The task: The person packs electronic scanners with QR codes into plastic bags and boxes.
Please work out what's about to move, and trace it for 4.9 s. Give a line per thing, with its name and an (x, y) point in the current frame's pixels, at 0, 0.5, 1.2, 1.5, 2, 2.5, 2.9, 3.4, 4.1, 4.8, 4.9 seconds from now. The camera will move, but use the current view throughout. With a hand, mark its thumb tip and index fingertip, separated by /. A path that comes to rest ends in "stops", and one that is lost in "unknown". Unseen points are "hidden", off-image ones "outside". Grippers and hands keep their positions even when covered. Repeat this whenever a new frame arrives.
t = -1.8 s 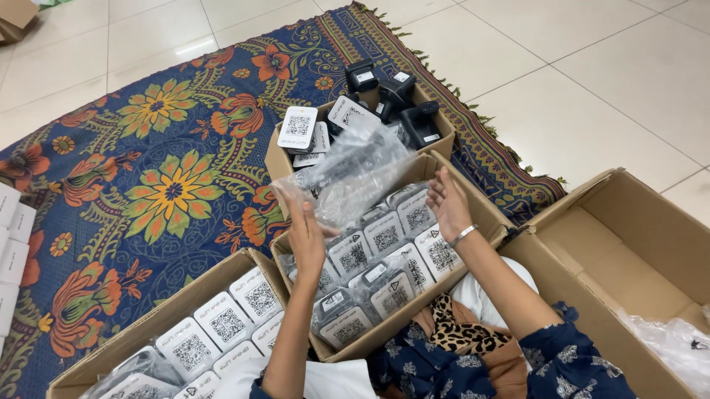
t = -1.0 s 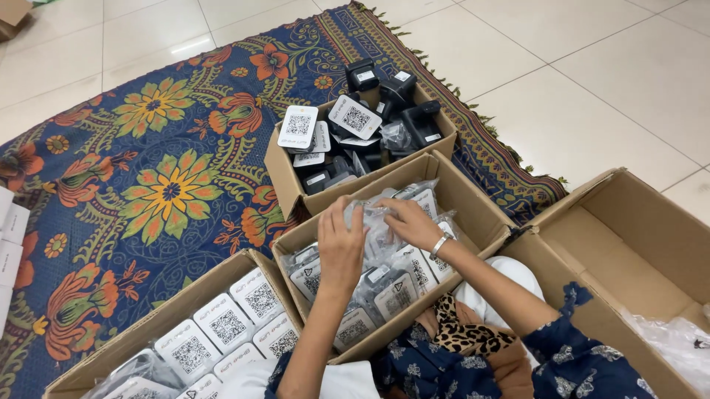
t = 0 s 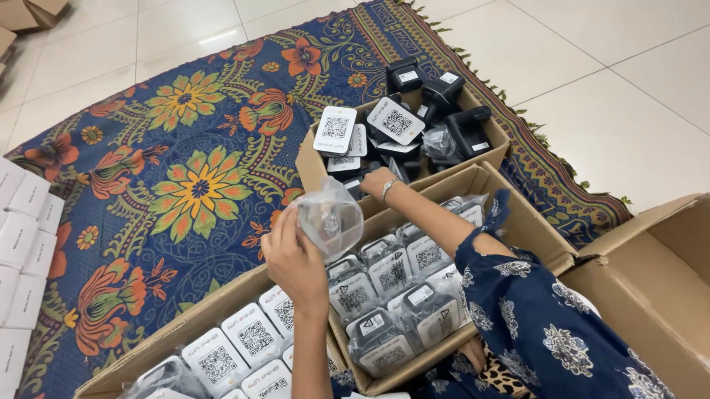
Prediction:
clear plastic bag: (330, 219) (332, 233) (373, 251) (354, 252) (336, 237) (332, 244) (370, 242) (383, 260) (398, 294) (395, 279) (393, 277)
black scanner with white QR face: (377, 166) (418, 137) (423, 268) (431, 253) (408, 254) (397, 263) (385, 245) (377, 260) (401, 307) stops
left hand: (299, 231)/(294, 209) (322, 240)/(318, 212) (375, 260)/(386, 221) (381, 265)/(393, 224) (388, 275)/(405, 229) (412, 284)/(432, 238) (439, 299)/(464, 256) (431, 292)/(437, 239) (376, 277)/(370, 267) (358, 263)/(349, 262) (360, 256)/(354, 257)
right hand: (372, 189)/(369, 190) (445, 158)/(435, 156) (466, 267)/(449, 241) (464, 259)/(455, 236) (449, 261)/(443, 242) (441, 273)/(438, 255) (427, 261)/(425, 246) (411, 241)/(411, 233) (394, 272)/(391, 267) (416, 240)/(420, 236) (413, 234)/(415, 233)

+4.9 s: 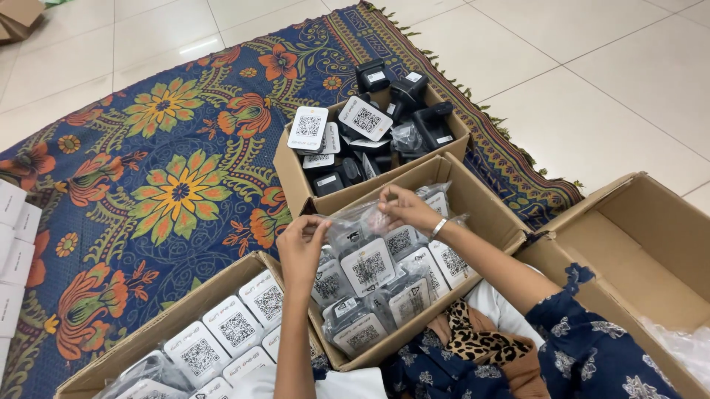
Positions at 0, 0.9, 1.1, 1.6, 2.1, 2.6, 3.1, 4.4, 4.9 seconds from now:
clear plastic bag: (362, 244) (367, 262) (368, 234) (481, 221) (463, 256) (454, 268) hidden (449, 267) (449, 267)
black scanner with white QR face: (368, 266) (369, 264) (368, 236) (484, 224) (466, 259) (458, 271) hidden (453, 269) (453, 269)
clear plastic bag: hidden hidden hidden hidden hidden hidden hidden (483, 190) (398, 210)
left hand: (330, 223)/(326, 225) (364, 248)/(347, 237) (348, 227)/(338, 230) (447, 246)/(439, 235) (428, 279)/(419, 258) (431, 280)/(426, 256) (571, 229)/(571, 206) (431, 199)/(433, 200) (345, 212)/(345, 212)
right hand: (379, 206)/(382, 206) (378, 218)/(377, 221) (420, 198)/(412, 208) (490, 221)/(478, 196) (465, 262)/(445, 248) (456, 275)/(435, 256) (575, 214)/(575, 204) (528, 160)/(522, 160) (456, 180)/(463, 185)

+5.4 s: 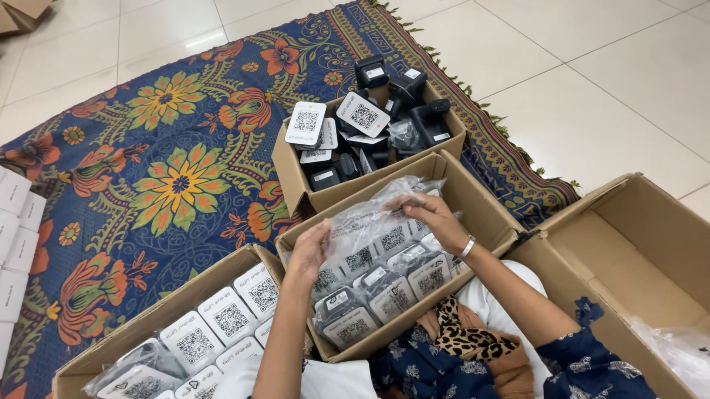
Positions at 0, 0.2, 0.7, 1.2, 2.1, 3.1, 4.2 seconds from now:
clear plastic bag: (366, 219) (357, 224) (367, 224) (353, 228) (330, 214) (306, 196) (366, 232)
black scanner with white QR face: (305, 123) (305, 123) (305, 123) (305, 123) (305, 123) (313, 146) (413, 188)
left hand: (318, 219)/(329, 222) (306, 216)/(301, 208) (311, 211)/(311, 196) (294, 214)/(295, 193) (319, 221)/(322, 213) (281, 203)/(275, 186) (341, 219)/(351, 184)
right hand: (406, 208)/(390, 204) (410, 211)/(391, 189) (400, 241)/(371, 222) (404, 243)/(379, 193) (361, 208)/(353, 194) (319, 141)/(324, 141) (452, 172)/(429, 178)

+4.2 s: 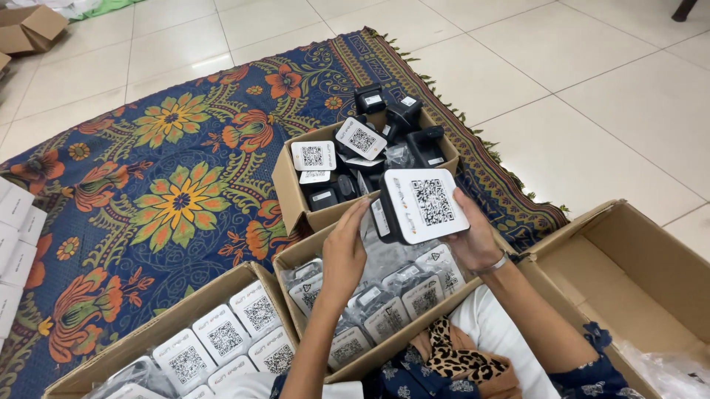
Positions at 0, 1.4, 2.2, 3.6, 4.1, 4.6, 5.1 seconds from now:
clear plastic bag: (377, 246) (374, 240) (385, 245) (383, 261) (451, 215) (451, 256) (445, 265)
black scanner with white QR face: (424, 205) (384, 240) (388, 260) (383, 264) (450, 217) (450, 260) (444, 267)
left hand: (354, 234)/(364, 201) (427, 263)/(441, 206) (366, 235)/(356, 203) (382, 238)/(366, 231) (421, 232)/(424, 237) (436, 284)/(424, 276) (435, 282)/(431, 264)
right hand: (459, 191)/(437, 197) (422, 248)/(414, 235) (393, 237)/(393, 232) (426, 217)/(423, 215) (466, 236)/(468, 198) (461, 261)/(449, 226) (459, 277)/(450, 248)

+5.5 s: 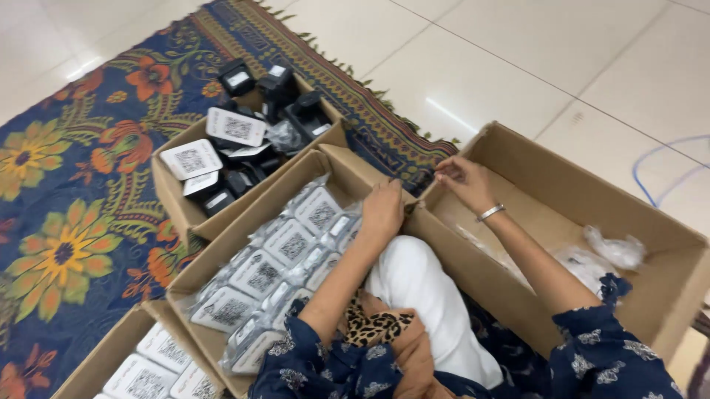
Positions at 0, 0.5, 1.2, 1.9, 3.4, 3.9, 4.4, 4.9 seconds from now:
clear plastic bag: hidden (561, 240) (440, 138) (261, 226) (243, 248) (240, 250) (255, 236) (201, 270)
left hand: (401, 202)/(396, 186) (505, 211)/(502, 199) (413, 168)/(394, 144) (182, 230)/(191, 228) (175, 249)/(187, 253) (176, 246)/(195, 259) (195, 245)/(200, 246) (267, 252)/(220, 233)
right hand: (435, 179)/(435, 171) (527, 233)/(540, 218) (472, 126)/(472, 112) (309, 184)/(329, 195) (283, 221)/(287, 222) (286, 246)/(271, 200) (291, 227)/(290, 181) (277, 284)/(257, 215)

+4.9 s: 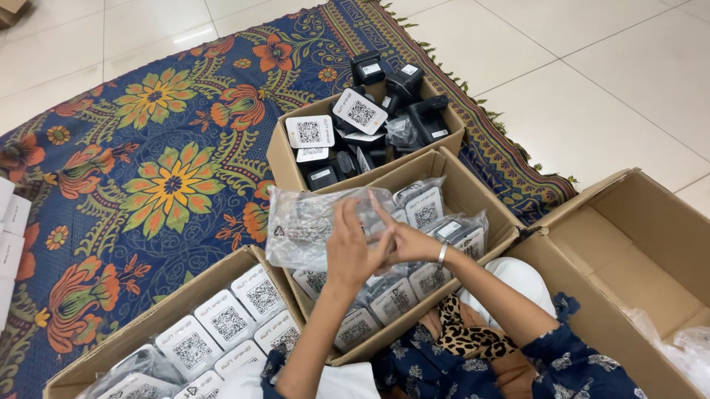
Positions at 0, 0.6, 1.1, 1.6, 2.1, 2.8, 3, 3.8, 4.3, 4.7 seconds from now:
clear plastic bag: (322, 227) (317, 219) (307, 214) (306, 214) (302, 201) (339, 251) (338, 251) (336, 224) (357, 244) (367, 259)
black scanner with white QR face: (359, 111) (359, 111) (359, 111) (363, 112) (374, 118) (389, 197) (384, 214) (359, 227) (355, 244) (366, 277)
left hand: (392, 229)/(355, 198) (374, 220)/(353, 203) (330, 196)/(334, 190) (326, 194)/(325, 178) (324, 198)/(315, 168) (334, 210)/(345, 176) (334, 210)/(345, 176) (401, 248)/(409, 203) (398, 237)/(406, 194) (379, 250)/(356, 196)
right hand: (379, 263)/(375, 194) (374, 261)/(357, 187) (380, 171)/(371, 171) (379, 123)/(383, 104) (393, 115)/(398, 107) (417, 188)/(400, 187) (418, 208)/(403, 203) (402, 225)/(392, 227) (388, 234)/(394, 244) (382, 255)/(375, 251)

